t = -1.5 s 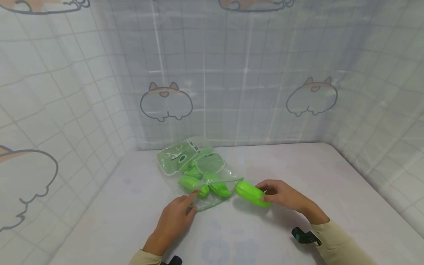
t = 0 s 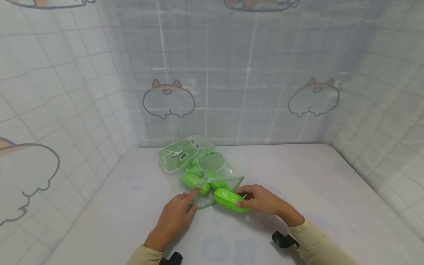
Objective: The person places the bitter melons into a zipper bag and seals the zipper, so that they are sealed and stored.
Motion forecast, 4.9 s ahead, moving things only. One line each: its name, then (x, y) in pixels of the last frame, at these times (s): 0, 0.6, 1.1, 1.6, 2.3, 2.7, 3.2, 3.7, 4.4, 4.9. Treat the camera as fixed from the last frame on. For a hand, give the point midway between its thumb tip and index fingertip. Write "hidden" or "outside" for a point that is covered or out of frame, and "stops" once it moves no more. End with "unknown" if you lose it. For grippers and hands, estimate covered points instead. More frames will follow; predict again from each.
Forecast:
green bitter melon: (231, 200) (228, 196) (226, 193) (224, 193) (219, 189) (217, 189) (217, 189) (217, 187) (213, 184) (209, 182)
right hand: (229, 202) (225, 197) (223, 195) (226, 195) (222, 194) (219, 195) (222, 204) (219, 210) (214, 208) (210, 206)

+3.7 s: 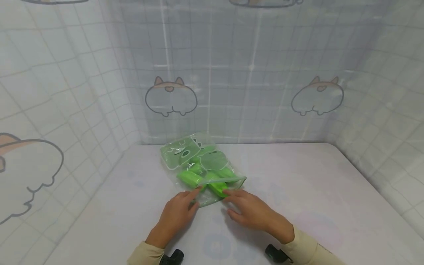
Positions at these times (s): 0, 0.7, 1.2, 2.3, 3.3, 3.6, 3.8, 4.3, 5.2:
green bitter melon: (218, 185) (214, 183) (211, 180) (207, 177) stops
left hand: (193, 197) (193, 197) (193, 198) (194, 201) (184, 206) (183, 207) (181, 209) stops
right hand: (221, 209) (215, 207) (211, 204) (207, 206) (201, 208) (198, 203) (195, 202) (188, 206) (184, 206)

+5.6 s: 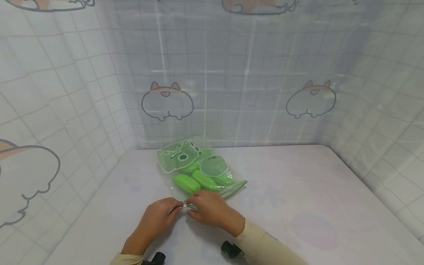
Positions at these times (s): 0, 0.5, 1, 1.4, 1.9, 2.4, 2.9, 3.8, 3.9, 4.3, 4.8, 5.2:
right hand: (181, 210) (179, 210) (181, 210) (187, 210) (192, 210) (195, 209) (193, 209) (203, 205) (205, 205) (207, 203) (210, 201) (215, 198)

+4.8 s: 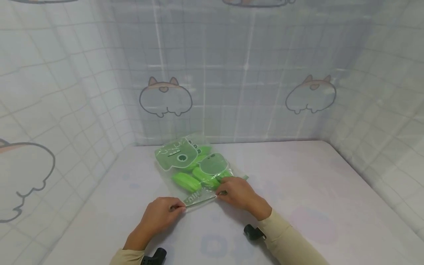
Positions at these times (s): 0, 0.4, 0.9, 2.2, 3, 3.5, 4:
right hand: (211, 198) (216, 196) (219, 193) (233, 186) (237, 183) (240, 180) (241, 180)

